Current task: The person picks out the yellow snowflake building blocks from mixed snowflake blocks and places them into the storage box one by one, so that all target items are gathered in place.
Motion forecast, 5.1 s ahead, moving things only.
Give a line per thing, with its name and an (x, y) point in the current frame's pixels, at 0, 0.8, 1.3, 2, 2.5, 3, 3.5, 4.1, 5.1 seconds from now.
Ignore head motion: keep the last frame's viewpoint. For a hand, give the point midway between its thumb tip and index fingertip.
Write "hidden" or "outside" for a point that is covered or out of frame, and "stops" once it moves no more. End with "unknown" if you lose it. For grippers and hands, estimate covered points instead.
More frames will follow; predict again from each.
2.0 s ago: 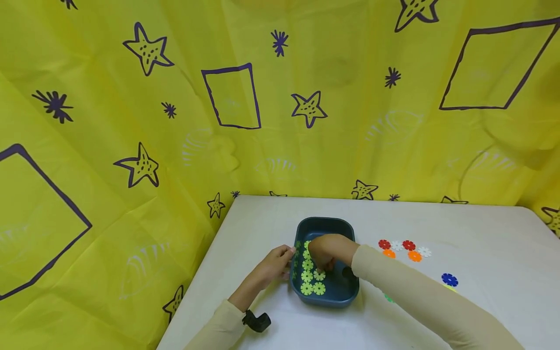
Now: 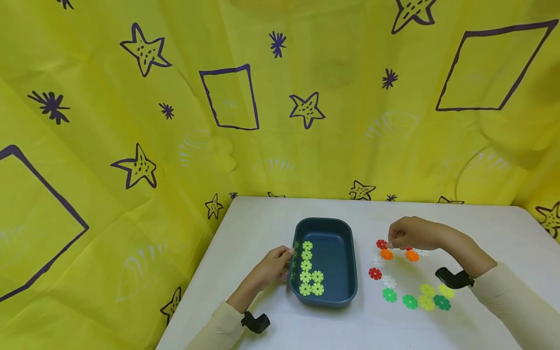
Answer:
yellow snowflake block: (428, 290) (428, 290) (423, 289) (416, 289) (410, 287) (408, 280) (409, 279) (400, 259) (344, 235)

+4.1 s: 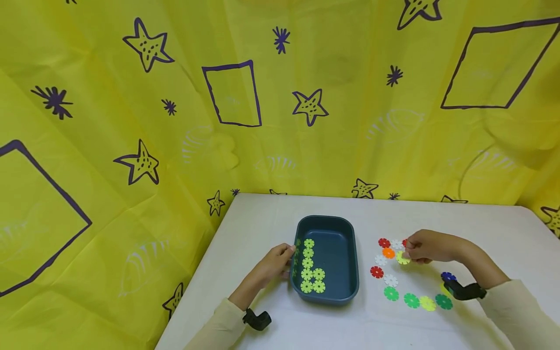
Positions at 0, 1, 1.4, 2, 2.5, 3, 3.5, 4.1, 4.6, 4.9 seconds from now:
yellow snowflake block: (403, 258) (346, 233) (331, 246) (324, 254) (321, 259) stops
right hand: (414, 260) (354, 236) (338, 246) (331, 255) (328, 259) (325, 261) (328, 255) (385, 242) (423, 272) (432, 293)

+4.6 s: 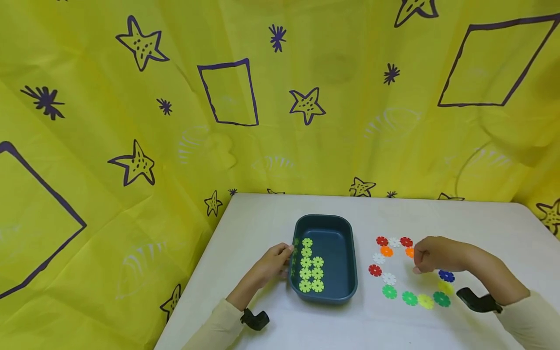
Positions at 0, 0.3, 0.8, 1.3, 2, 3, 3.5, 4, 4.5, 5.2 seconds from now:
yellow snowflake block: (426, 301) (426, 301) (425, 299) (421, 297) (418, 283) (407, 270) (400, 255) (376, 234) (344, 234) (324, 245)
right hand: (421, 270) (430, 291) (429, 301) (427, 295) (426, 282) (416, 270) (409, 255) (383, 236) (351, 234) (331, 245)

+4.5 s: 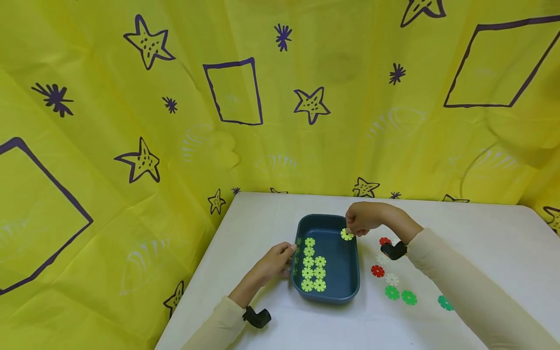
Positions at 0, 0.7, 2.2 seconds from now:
yellow snowflake block: (347, 234) (326, 245) (320, 252)
right hand: (354, 235) (334, 245) (328, 253)

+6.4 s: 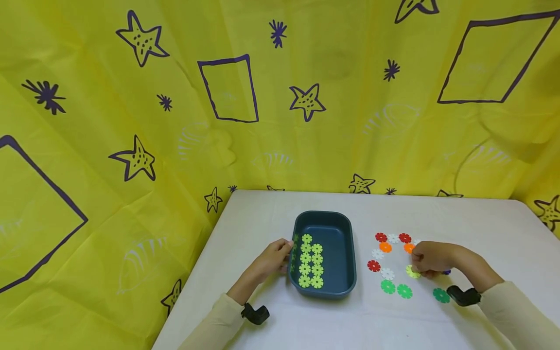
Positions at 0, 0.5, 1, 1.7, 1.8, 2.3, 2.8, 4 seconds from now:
yellow snowflake block: (413, 271) (407, 269) (392, 245) (349, 228) (343, 227) (327, 234) (321, 237) (317, 238)
right hand: (421, 271) (416, 268) (403, 245) (356, 229) (351, 229) (335, 232) (328, 235) (325, 235)

